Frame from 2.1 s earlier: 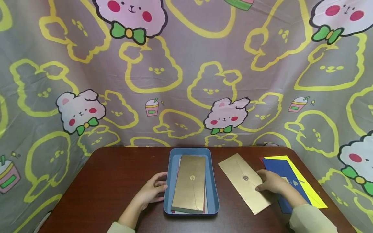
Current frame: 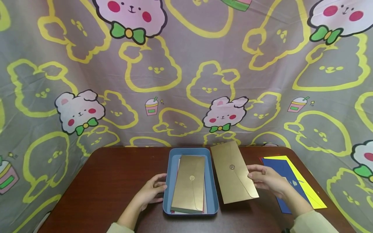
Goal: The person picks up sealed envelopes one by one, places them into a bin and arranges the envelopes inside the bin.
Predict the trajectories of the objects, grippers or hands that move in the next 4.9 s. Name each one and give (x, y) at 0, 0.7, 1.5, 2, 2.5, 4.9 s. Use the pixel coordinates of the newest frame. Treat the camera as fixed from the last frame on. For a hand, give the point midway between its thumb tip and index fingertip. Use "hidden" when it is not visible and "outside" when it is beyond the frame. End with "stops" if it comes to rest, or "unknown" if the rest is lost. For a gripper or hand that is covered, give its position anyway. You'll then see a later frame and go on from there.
gold envelope with round seal: (234, 172) (217, 173) (197, 179) (195, 178) (195, 180) (194, 181)
left hand: (166, 181) (166, 181) (166, 181) (166, 181) (167, 181) (168, 170)
right hand: (246, 172) (229, 175) (207, 177) (205, 177) (210, 179) unknown

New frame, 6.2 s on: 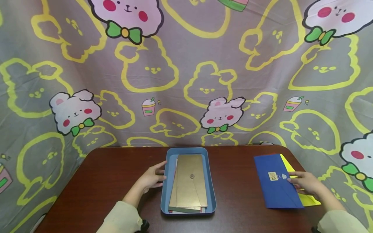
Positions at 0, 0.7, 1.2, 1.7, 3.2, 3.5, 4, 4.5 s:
dark blue envelope: (277, 180) (268, 175) (255, 169) (236, 165) (192, 177) (189, 182) stops
right hand: (289, 179) (278, 169) (265, 164) (246, 161) (203, 175) (201, 178) (207, 174) (212, 173)

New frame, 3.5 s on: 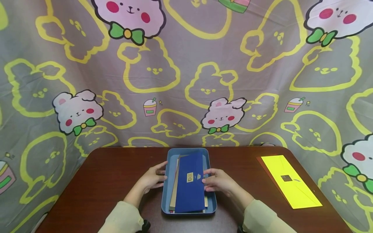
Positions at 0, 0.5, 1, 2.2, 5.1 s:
right hand: (202, 178) (208, 175) (212, 173) (259, 162) unknown

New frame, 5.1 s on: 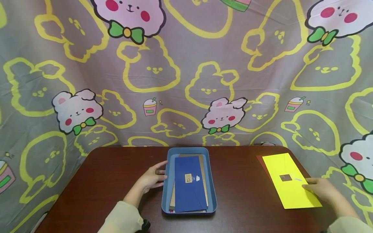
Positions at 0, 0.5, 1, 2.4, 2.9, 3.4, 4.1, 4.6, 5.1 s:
bright yellow envelope: hidden (286, 179) (280, 175) (227, 167) (210, 172) (200, 176) (194, 177) stops

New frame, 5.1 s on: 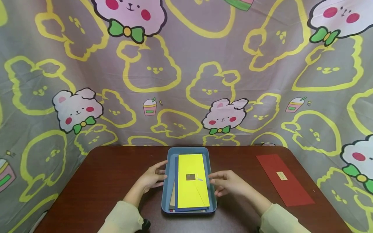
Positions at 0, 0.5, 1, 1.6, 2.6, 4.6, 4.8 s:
right hand: (209, 181) (213, 178) (224, 172) (255, 165) (283, 173) unknown

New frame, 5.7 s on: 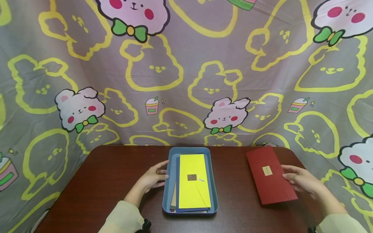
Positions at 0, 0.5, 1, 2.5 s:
red envelope with gold label: (270, 175) (259, 169) (245, 168) (202, 179)
right hand: (283, 172) (270, 166) (256, 165) (212, 175)

